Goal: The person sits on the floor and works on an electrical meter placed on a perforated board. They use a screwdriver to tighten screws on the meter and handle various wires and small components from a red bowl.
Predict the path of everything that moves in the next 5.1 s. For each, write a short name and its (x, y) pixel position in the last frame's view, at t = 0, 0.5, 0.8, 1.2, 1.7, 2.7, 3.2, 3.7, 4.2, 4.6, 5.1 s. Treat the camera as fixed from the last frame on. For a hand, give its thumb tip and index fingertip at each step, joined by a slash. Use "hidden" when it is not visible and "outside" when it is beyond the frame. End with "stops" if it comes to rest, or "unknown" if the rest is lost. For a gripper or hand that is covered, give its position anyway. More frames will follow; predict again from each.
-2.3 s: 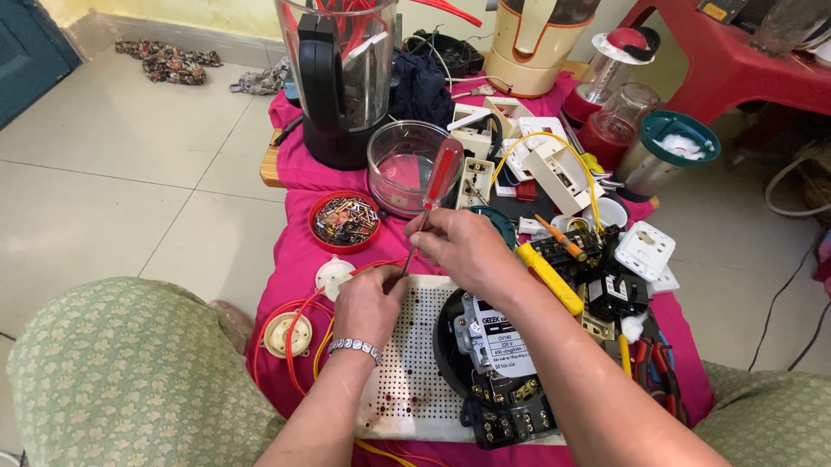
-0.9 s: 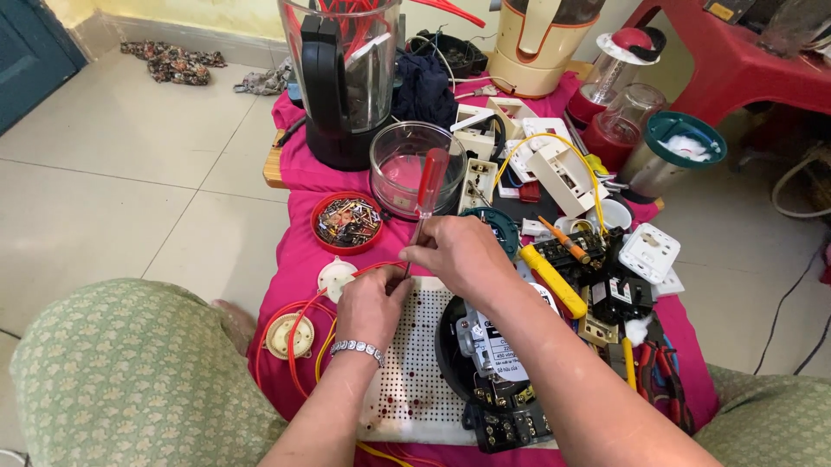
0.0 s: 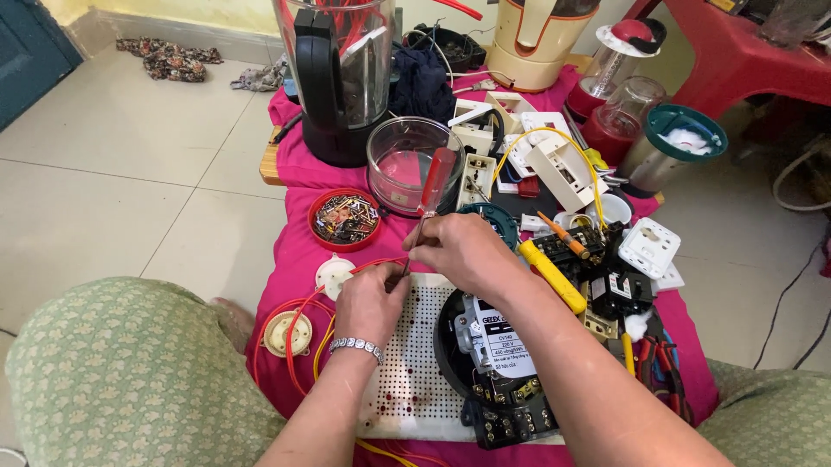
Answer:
red-handled screwdriver: (427, 210) (426, 208) (427, 213) (432, 209) (436, 214) (430, 208) (440, 210) (444, 206) (436, 207) (430, 204) (426, 210)
right hand: (411, 258)/(416, 257) (406, 262)/(413, 258) (409, 256)/(417, 255) (410, 255)/(416, 256) (408, 256)/(416, 259) (409, 254)/(422, 254) (418, 247)/(432, 254) (427, 244)/(429, 249) (415, 243)/(422, 253) (407, 254)/(412, 245) (410, 252)/(406, 241)

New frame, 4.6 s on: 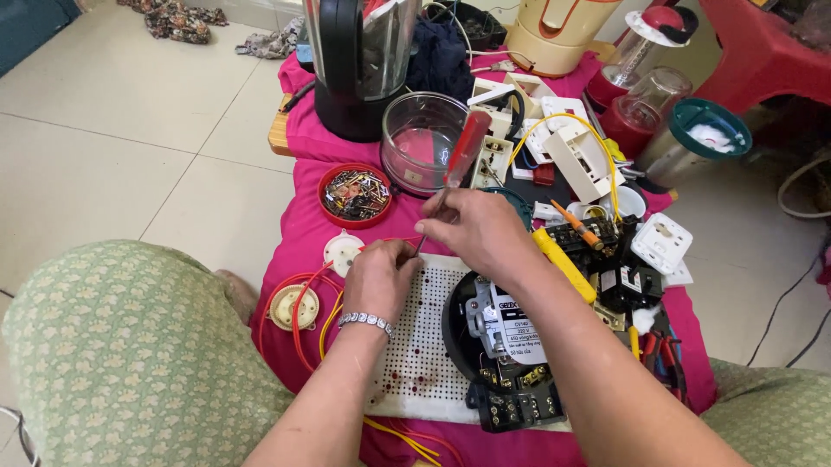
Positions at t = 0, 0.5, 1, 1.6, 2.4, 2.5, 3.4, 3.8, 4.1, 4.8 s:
red-handled screwdriver: (451, 183) (447, 189) (442, 183) (439, 187) (418, 190) (410, 191) (433, 194) (449, 187) (449, 189) (561, 180)
left hand: (417, 266)/(415, 259) (416, 266)/(412, 260) (418, 262)/(413, 258) (418, 265)/(414, 260) (415, 266)/(411, 261) (413, 265)/(410, 263) (413, 266)/(411, 259) (402, 272)/(402, 260) (403, 274)/(404, 262) (411, 266)/(412, 262)
right hand: (424, 233)/(429, 225) (428, 231)/(423, 220) (427, 230)/(431, 229) (417, 226)/(432, 228) (422, 230)/(417, 221) (417, 231)/(411, 220) (421, 230)/(414, 225) (435, 228)/(430, 219) (435, 224)/(435, 221) (516, 211)/(518, 203)

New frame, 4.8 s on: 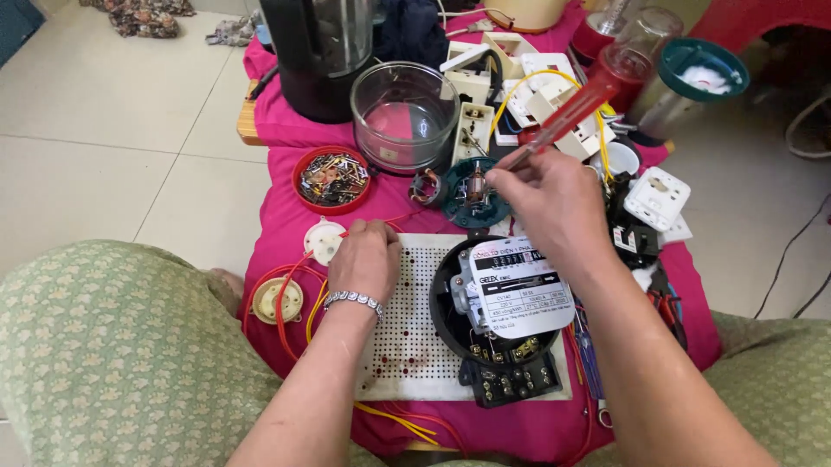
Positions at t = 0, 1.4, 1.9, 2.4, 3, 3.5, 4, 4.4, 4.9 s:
red-handled screwdriver: (535, 143) (547, 168) (576, 178) (577, 182) (565, 179) (562, 176) (564, 176) (596, 182) (631, 216)
small black bracket component: hidden (338, 250) (394, 224) (394, 247) (395, 252) (393, 252) (394, 250) stops
left hand: (393, 249)/(395, 245) (323, 188)/(326, 185) (386, 230)/(382, 208) (381, 238)/(389, 232) (392, 266)/(392, 246) (393, 269)/(393, 247) (395, 264)/(393, 243) (397, 259)/(393, 240) (396, 253)/(394, 240)
right hand: (490, 181)/(493, 173) (501, 196)/(504, 192) (528, 204)/(528, 197) (526, 208)/(527, 201) (515, 209)/(515, 200) (513, 205)/(514, 199) (514, 203)/(517, 198) (543, 200)/(545, 196) (594, 213)/(592, 207)

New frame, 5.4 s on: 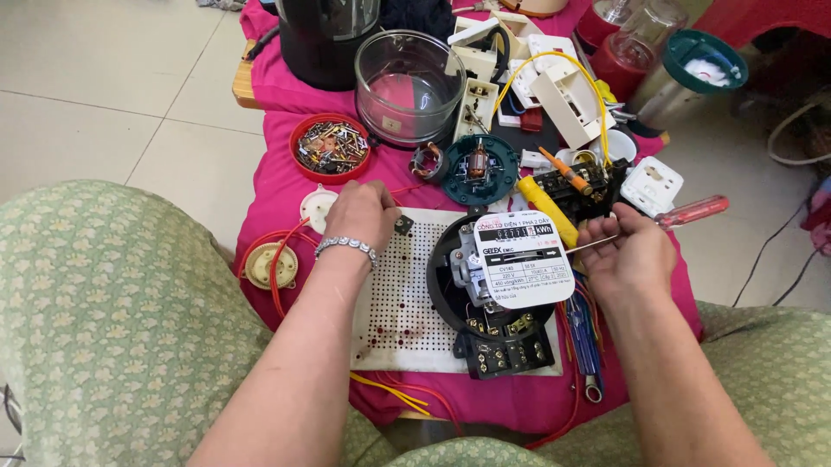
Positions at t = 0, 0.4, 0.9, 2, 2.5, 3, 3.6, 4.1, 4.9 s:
red-handled screwdriver: (649, 224) (680, 201) (603, 248) (563, 233) (546, 226) (523, 208) stops
small black bracket component: (403, 224) hidden hidden (396, 219) (414, 215) (432, 236) (410, 236) (402, 248) (402, 248)
left hand: (391, 216)/(392, 212) (407, 234)/(398, 221) (405, 223)/(387, 205) (393, 236)/(389, 217) (415, 212)/(415, 207) (430, 237)/(432, 224) (414, 249)/(407, 239) (338, 168)/(342, 163) (347, 161)/(352, 159)
right hand: (627, 216)/(622, 206) (667, 188)/(673, 169) (589, 248)/(585, 242) (564, 255)/(560, 240) (550, 262)/(549, 256) (547, 277)/(537, 257) (547, 276)/(543, 252) (537, 274)/(538, 251) (531, 267)/(535, 249)

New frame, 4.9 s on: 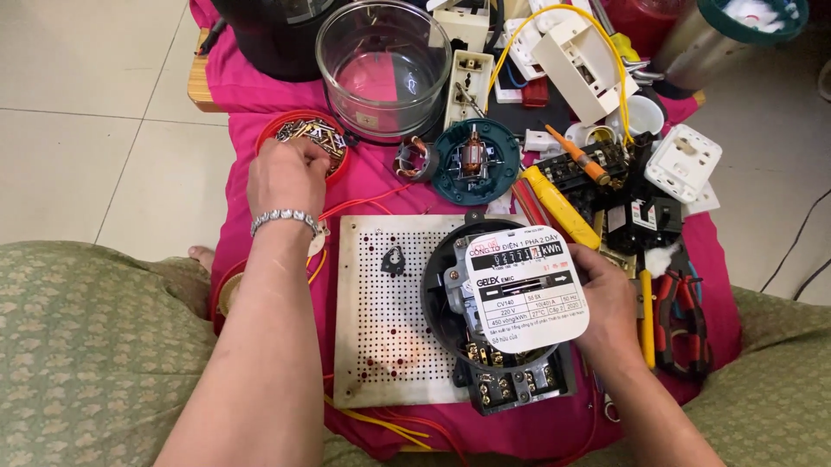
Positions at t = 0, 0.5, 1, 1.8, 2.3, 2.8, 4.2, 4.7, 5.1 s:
red-handled screwdriver: (532, 210) (531, 208) (532, 208) (534, 210) (534, 210) (531, 204) (525, 204) (530, 206) (543, 226)
small black bracket component: (392, 262) (392, 262) (392, 262) (392, 262) (392, 262) (392, 262) (396, 258) (408, 242) (437, 220)
left hand: (323, 167)/(328, 164) (410, 241)/(416, 234) (300, 183)/(303, 177) (303, 178)/(314, 174) (304, 165)/(304, 165) (379, 201)/(378, 193) (392, 275)/(388, 256) (398, 250)/(402, 239) (431, 225)/(433, 217)

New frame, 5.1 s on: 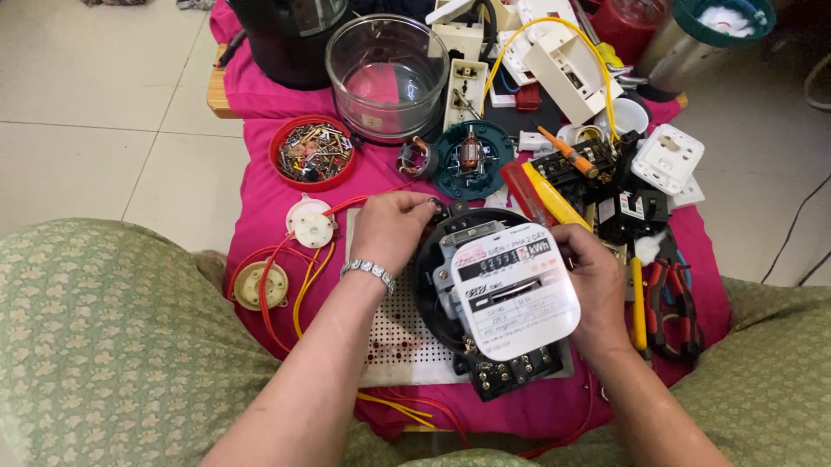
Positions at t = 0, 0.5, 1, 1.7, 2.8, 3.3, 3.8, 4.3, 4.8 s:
red-handled screwdriver: (535, 210) (534, 213) (538, 214) (559, 217) (540, 206) stops
small black bracket component: (438, 209) hidden hidden (447, 219) hidden (445, 180) (442, 167) (437, 181) (446, 188)
left hand: (433, 212)/(434, 206) (439, 217)/(444, 208) (421, 202)/(427, 200) (437, 216)/(441, 203) (441, 204)/(443, 194) (444, 191)/(437, 174) (435, 186)/(423, 153) (432, 181)/(435, 163) (438, 192)/(446, 174)
right hand: (530, 256)/(536, 244) (533, 253)/(537, 245) (533, 255)/(538, 246) (546, 268)/(555, 256) (540, 267)/(549, 256) (544, 268)/(550, 257) (546, 268)/(549, 258) (543, 267)/(549, 257) (536, 261)/(543, 247)

